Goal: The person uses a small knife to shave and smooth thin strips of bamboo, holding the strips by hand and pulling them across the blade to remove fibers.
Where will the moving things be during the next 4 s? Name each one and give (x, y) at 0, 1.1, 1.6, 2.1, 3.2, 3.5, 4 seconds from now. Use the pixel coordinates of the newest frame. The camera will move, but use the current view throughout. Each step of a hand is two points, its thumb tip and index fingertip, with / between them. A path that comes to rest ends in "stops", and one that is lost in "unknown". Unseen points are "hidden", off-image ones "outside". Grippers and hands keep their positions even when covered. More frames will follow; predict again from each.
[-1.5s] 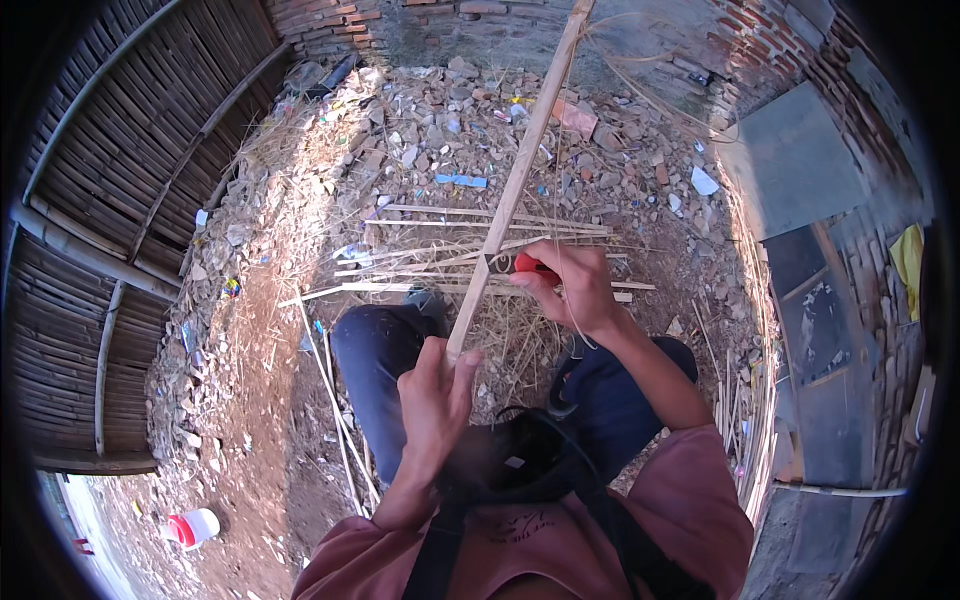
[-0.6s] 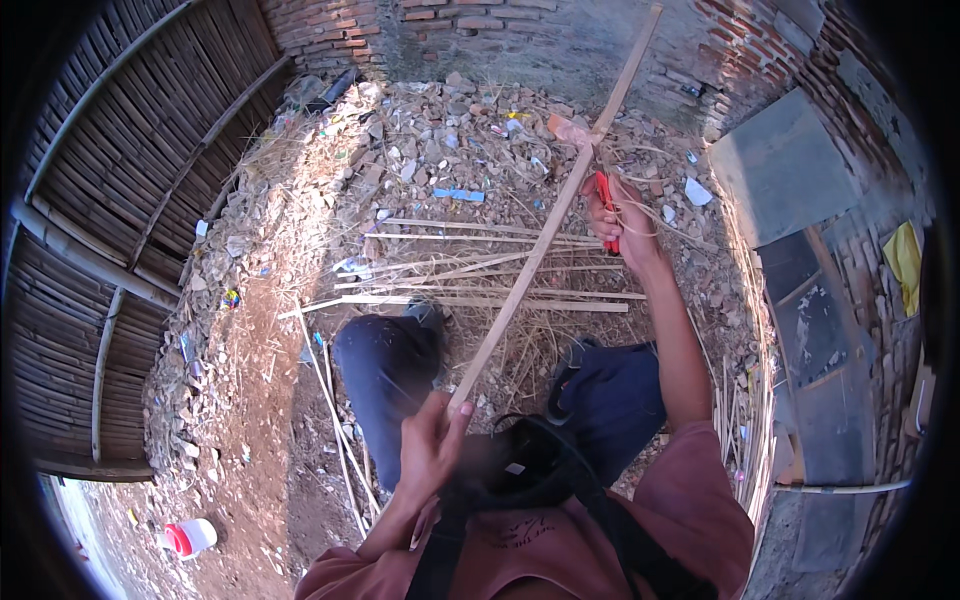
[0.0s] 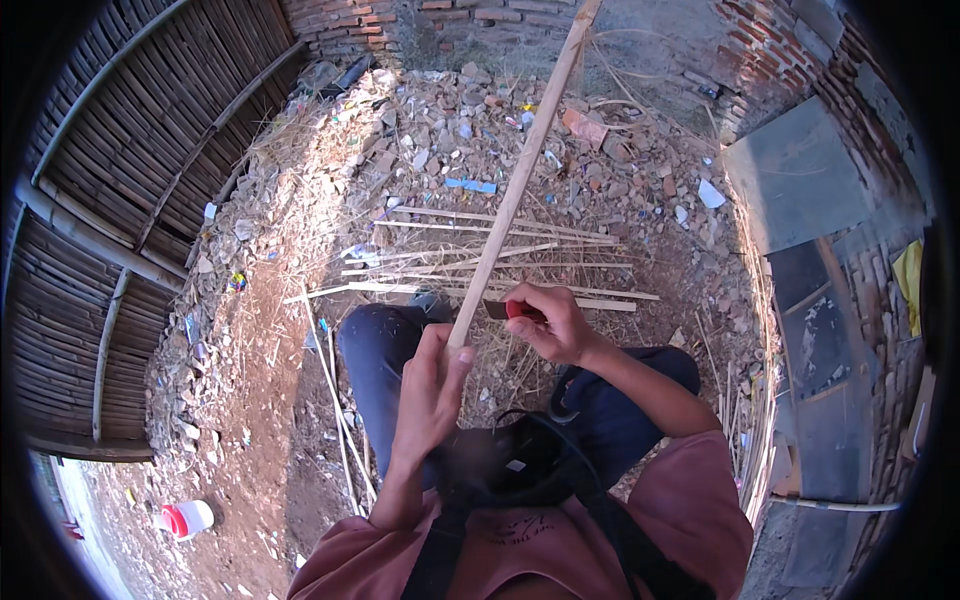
long bamboo strip: (510, 201) (522, 209) (523, 205) (524, 207) (566, 253) (563, 256) (566, 235)
small red-handled knife: (516, 310) (499, 322) (500, 319) (499, 327) (645, 170) (635, 195) (623, 210)
left hand: (470, 349)/(460, 342) (495, 338)/(474, 340) (496, 339)/(473, 339) (490, 348)/(474, 348) (480, 406)/(468, 409) (474, 401)/(463, 408) (489, 380)/(477, 385)
right hand: (504, 324)/(507, 311) (488, 339)/(498, 321) (491, 334)/(502, 313) (491, 343)/(501, 315) (633, 168)/(629, 172) (640, 181)/(614, 186) (601, 204)/(588, 194)

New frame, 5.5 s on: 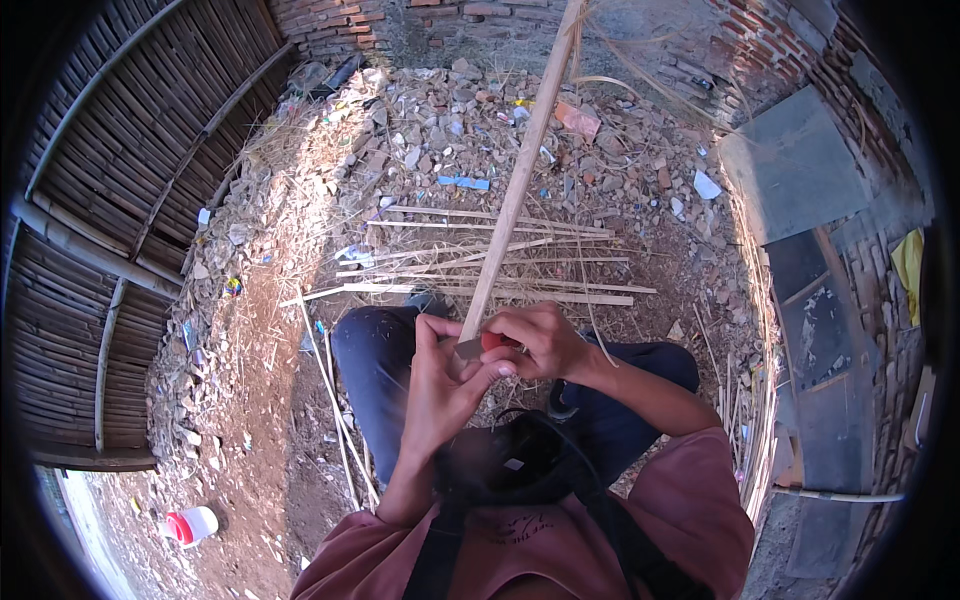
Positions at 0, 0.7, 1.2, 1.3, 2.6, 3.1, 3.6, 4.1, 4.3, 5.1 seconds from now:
long bamboo strip: (511, 204) (515, 203) (536, 207) (531, 224) (514, 212) (515, 209) (510, 205) (501, 216) (522, 238) (500, 199)
small red-handled knife: (492, 342) (494, 337) (557, 234) (564, 220) (540, 247) (506, 299) (507, 284) (518, 236) (572, 166) (546, 265)
left hand: (504, 361)/(459, 332) (506, 351)/(463, 339) (504, 359)/(475, 361) (496, 367)/(472, 368) (464, 347)/(464, 369) (468, 342)/(472, 360) (469, 340)/(462, 357) (459, 357)/(453, 373) (462, 383)/(455, 395) (464, 344)/(458, 349)
right hand: (481, 363)/(491, 336) (482, 359)/(497, 330) (541, 248)/(551, 237) (558, 226)/(561, 219) (546, 256)/(539, 240) (497, 316)/(508, 293) (498, 302)/(510, 281) (515, 242)/(523, 228) (557, 178)/(560, 172) (540, 259)/(520, 256)

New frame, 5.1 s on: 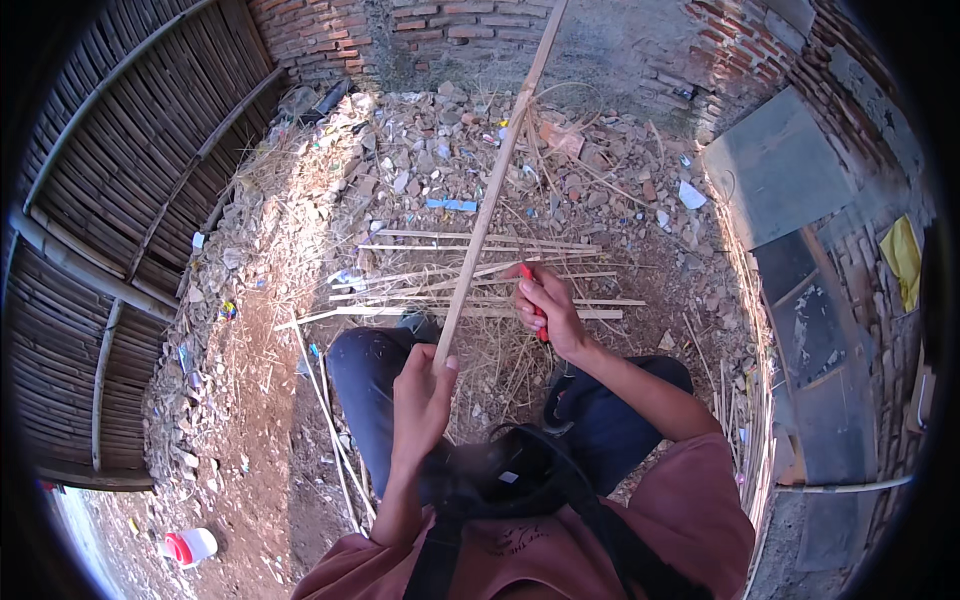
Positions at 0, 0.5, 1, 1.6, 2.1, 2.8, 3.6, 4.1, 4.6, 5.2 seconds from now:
long bamboo strip: (483, 220) (501, 221) (508, 225) (510, 225) (500, 226) (496, 225) (492, 225) (493, 220) stops
small red-handled knife: (530, 282) (504, 322) (490, 347) (489, 349) (488, 342) (483, 343) (482, 343) (487, 330) (482, 320) (503, 279)
left hand: (453, 361)/(448, 366) (492, 364)/(461, 355) (504, 366)/(456, 339) (503, 367)/(453, 347) (495, 359)/(449, 342) (490, 357)/(446, 346) (493, 351)/(447, 340) (487, 340)/(453, 346) (487, 339)/(463, 338) (479, 355)/(449, 361)
right hand: (524, 277)/(505, 274) (497, 337)/(496, 319) (486, 364)/(484, 344) (483, 367)/(482, 349) (479, 361)/(484, 342) (478, 366)/(479, 341) (479, 365)/(479, 344) (477, 347)/(484, 328) (481, 332)/(484, 318) (496, 291)/(499, 274)

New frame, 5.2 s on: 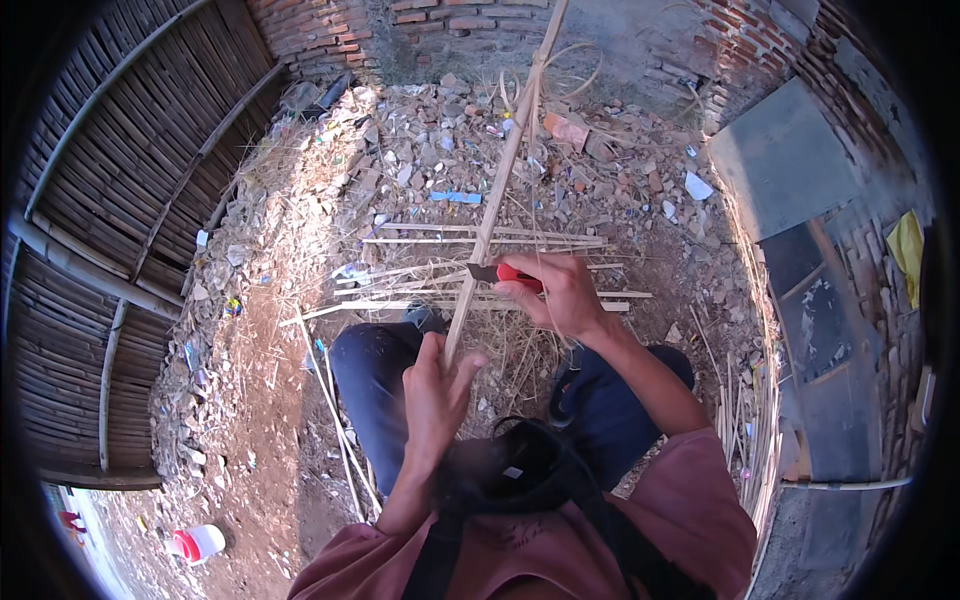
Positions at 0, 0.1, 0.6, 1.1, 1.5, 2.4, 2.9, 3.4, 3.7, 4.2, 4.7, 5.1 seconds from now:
long bamboo strip: (492, 210) (491, 213) (485, 217) (481, 216) (526, 250) (482, 219) (501, 220) (501, 222) (499, 218) (519, 235) (523, 239) (493, 216)
small red-handled knife: (507, 273) (502, 283) (476, 333) (477, 320) (585, 170) (490, 322) (477, 348) (478, 349) (479, 339) (560, 206) (560, 220) (491, 325)
left hand: (483, 351)/(453, 357) (484, 350)/(454, 356) (486, 345)/(469, 342) (482, 340)/(464, 345) (481, 398)/(452, 406) (487, 370)/(450, 362) (493, 365)/(462, 348) (488, 360)/(460, 348) (487, 351)/(459, 355) (484, 383)/(457, 392) (478, 386)/(457, 389) (479, 360)/(449, 356)
right hand: (500, 286)/(503, 268) (497, 301)/(497, 279) (478, 348)/(476, 325) (485, 317)/(485, 300) (571, 188)/(572, 182) (485, 337)/(490, 317) (473, 364)/(476, 342) (474, 366)/(477, 343) (473, 356)/(482, 338) (549, 216)/(555, 216) (556, 232)/(552, 229) (483, 343)/(488, 323)

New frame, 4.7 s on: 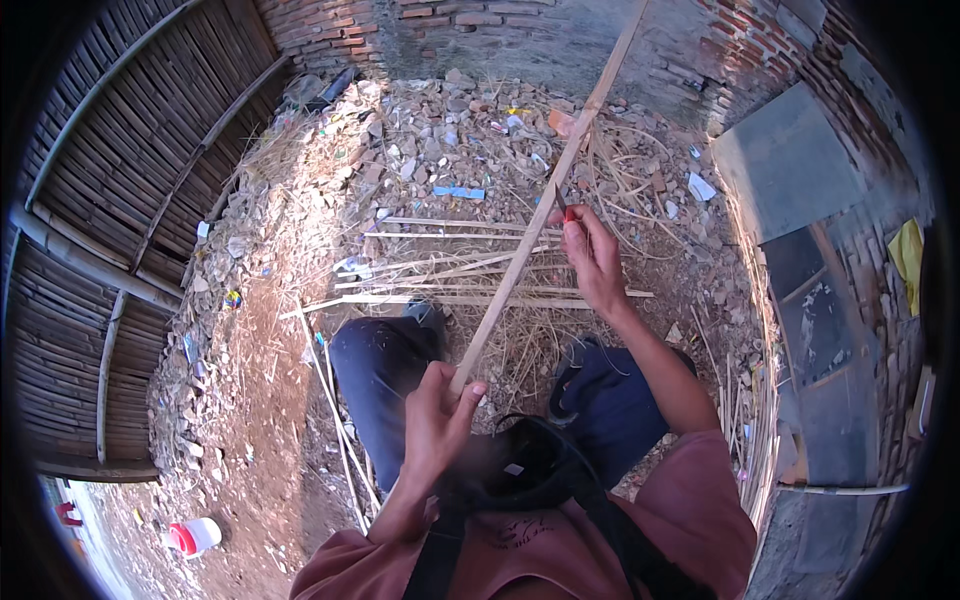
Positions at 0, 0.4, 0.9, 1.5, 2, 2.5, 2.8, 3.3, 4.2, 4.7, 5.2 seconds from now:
long bamboo strip: (531, 234) (502, 210) (505, 212) (500, 209) (520, 237) (527, 249) (534, 231) (505, 188) (538, 202) (528, 193) (507, 170)
small red-handled knife: (569, 216) (498, 320) (480, 336) (481, 320) (565, 200) (595, 197) (597, 186) (580, 196) (577, 215) (576, 208) (546, 228)
left hand: (482, 381)/(461, 383) (484, 355)/(454, 350) (487, 352)/(452, 359) (484, 338)/(458, 350) (474, 392)/(443, 400) (455, 393)/(444, 401) (471, 377)/(447, 352) (490, 248)/(499, 245) (506, 230)/(521, 222) (507, 267)/(502, 278) (498, 257)/(495, 263)
right hand: (564, 227)/(560, 225) (489, 338)/(494, 318) (479, 351)/(483, 332) (477, 337)/(488, 319) (560, 207)/(563, 202) (596, 185)/(569, 197) (606, 175)/(577, 182) (562, 212)/(571, 180) (548, 206)/(537, 202) (559, 210)/(556, 194) (536, 242)/(540, 227)

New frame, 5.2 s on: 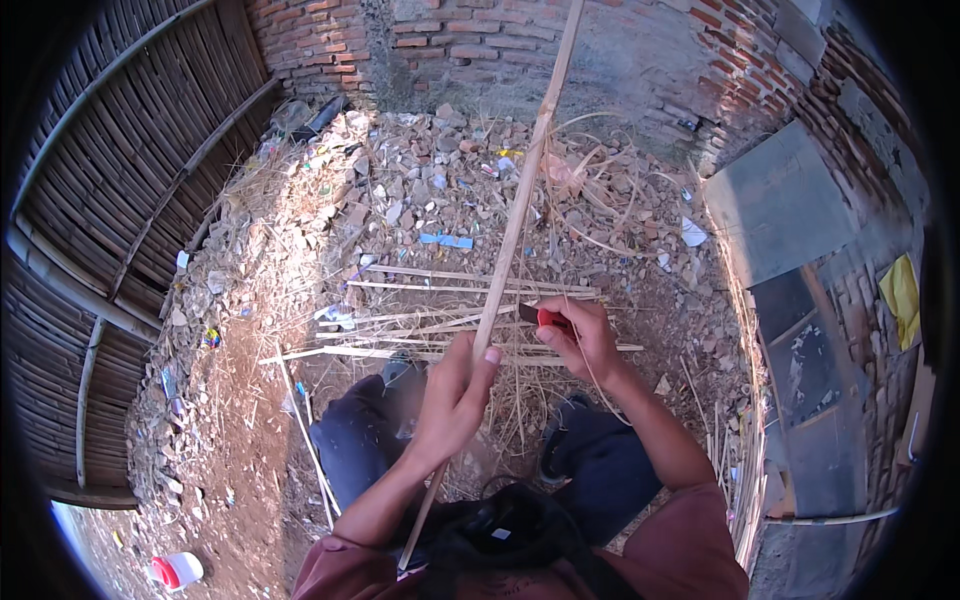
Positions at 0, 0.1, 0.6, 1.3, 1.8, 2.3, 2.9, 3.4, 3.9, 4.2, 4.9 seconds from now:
long bamboo strip: (507, 252) (514, 252) (530, 261) (553, 300) (548, 309) (510, 306) (494, 291) (528, 313) (554, 297) (510, 258) (518, 257)
small red-handled knife: (546, 316) (539, 330) (532, 330) (603, 248) (604, 266) (566, 303) (539, 326) (567, 296) (602, 290) (554, 302) (524, 322)
left hand: (495, 352)/(490, 355) (500, 357)/(495, 360) (505, 369)/(502, 370) (501, 411)/(488, 407) (502, 411)/(491, 400) (494, 353)/(503, 350) (474, 329)/(491, 324) (507, 353)/(520, 337) (515, 383)/(519, 391) (482, 344)/(493, 355) (520, 368)/(502, 366)
right hand: (535, 332)/(539, 314) (527, 342)/(533, 326) (522, 344)/(529, 323) (591, 250)/(593, 247) (593, 267)/(586, 250) (542, 315)/(537, 289) (524, 339)/(512, 322) (545, 296)/(526, 283) (601, 269)/(578, 261) (555, 304)/(538, 303) (512, 341)/(516, 319)

